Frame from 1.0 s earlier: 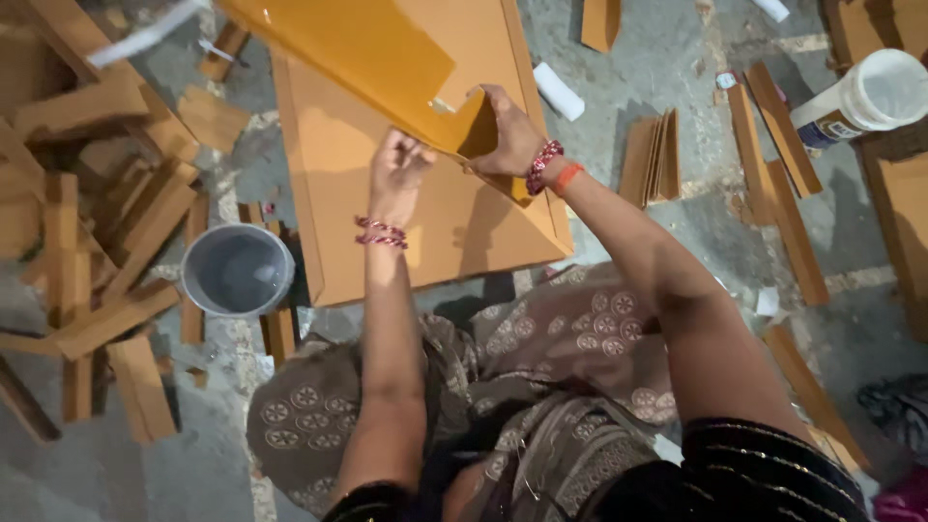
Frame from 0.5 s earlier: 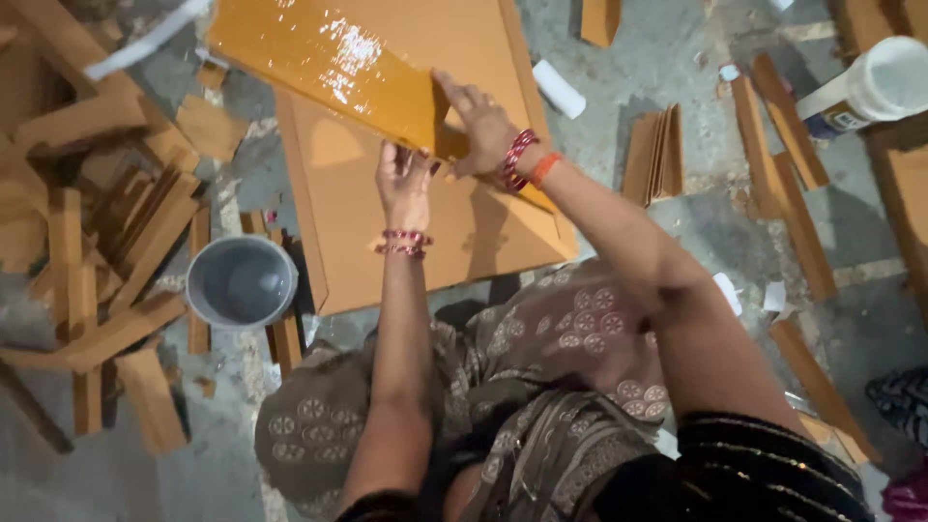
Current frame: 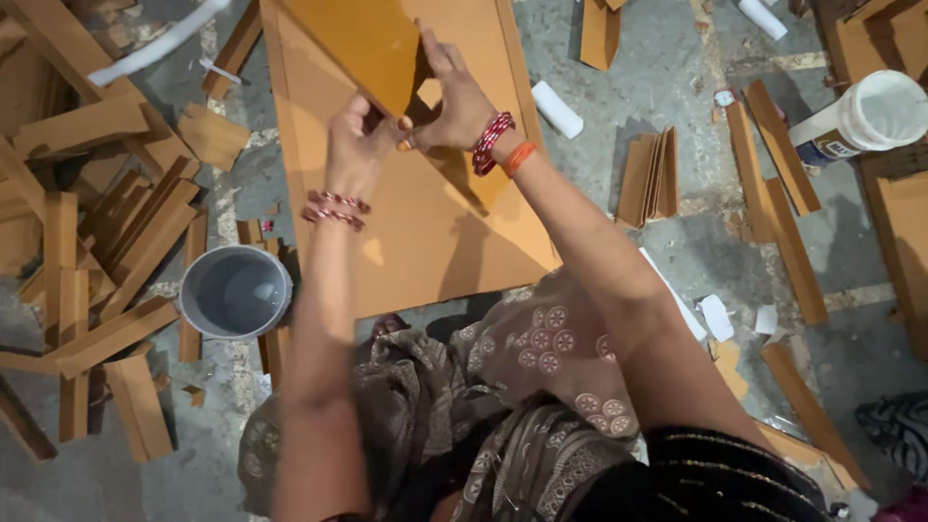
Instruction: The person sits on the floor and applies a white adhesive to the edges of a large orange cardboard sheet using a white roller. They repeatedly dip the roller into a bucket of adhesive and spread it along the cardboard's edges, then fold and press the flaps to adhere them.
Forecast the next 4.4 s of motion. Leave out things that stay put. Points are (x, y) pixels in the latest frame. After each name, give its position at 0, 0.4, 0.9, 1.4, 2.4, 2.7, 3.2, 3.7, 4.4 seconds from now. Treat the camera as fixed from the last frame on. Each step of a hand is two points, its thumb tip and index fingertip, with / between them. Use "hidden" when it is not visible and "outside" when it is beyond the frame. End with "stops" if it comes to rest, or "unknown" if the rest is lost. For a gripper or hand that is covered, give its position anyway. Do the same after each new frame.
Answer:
glossy orange folded cardboard strip: (399, 73) (426, 60) (471, 53) (460, 62) (459, 54) (458, 47) (480, 47) (460, 97) (462, 95)
left hand: (408, 115)/(400, 100) (420, 88)/(418, 71) (449, 80)/(452, 64) (454, 90)/(442, 35) (450, 84)/(441, 55) (443, 55)/(435, 9) (460, 84)/(453, 51) (448, 124)/(439, 116) (453, 127)/(445, 125)
right hand: (405, 148)/(428, 24) (423, 107)/(464, 19) (453, 90)/(494, 38) (467, 127)/(493, 38) (445, 89)/(487, 19) (453, 118)/outside (467, 111)/(503, 0) (462, 149)/(486, 64) (465, 155)/(481, 49)

